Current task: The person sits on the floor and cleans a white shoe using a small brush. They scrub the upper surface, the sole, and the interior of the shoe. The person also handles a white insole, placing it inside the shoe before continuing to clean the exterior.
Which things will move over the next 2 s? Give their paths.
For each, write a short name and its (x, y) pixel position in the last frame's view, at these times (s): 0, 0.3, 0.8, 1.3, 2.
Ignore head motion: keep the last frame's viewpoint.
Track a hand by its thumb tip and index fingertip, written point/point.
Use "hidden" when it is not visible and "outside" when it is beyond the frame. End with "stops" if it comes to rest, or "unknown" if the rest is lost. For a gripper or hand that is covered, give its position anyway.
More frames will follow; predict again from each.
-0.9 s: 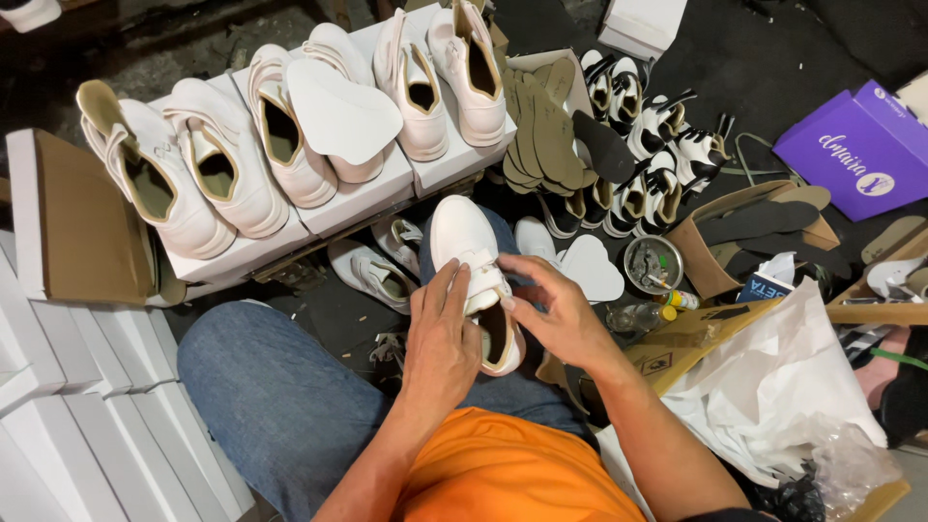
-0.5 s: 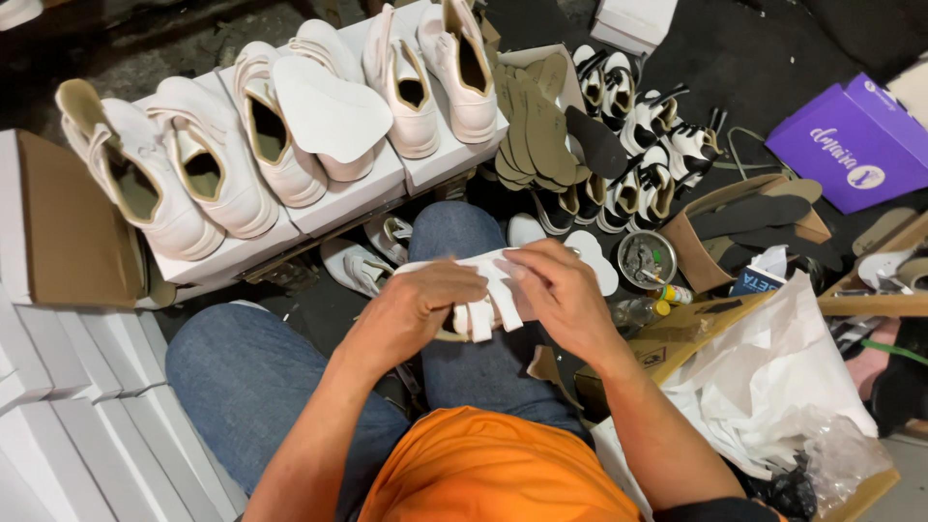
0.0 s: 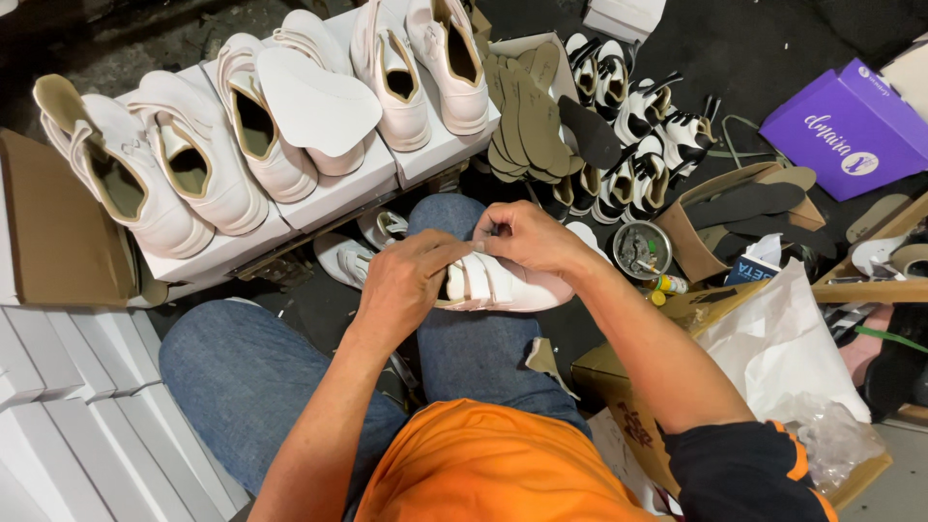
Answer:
left hand: (448, 265)/(476, 264) (443, 258)/(469, 258) (452, 317)/(447, 309) (472, 310)/(477, 308) (470, 309)/(472, 309)
right hand: (480, 254)/(479, 249) (550, 274)/(549, 276) (508, 374)/(497, 327) (511, 309)/(523, 282) (494, 315)/(498, 303)

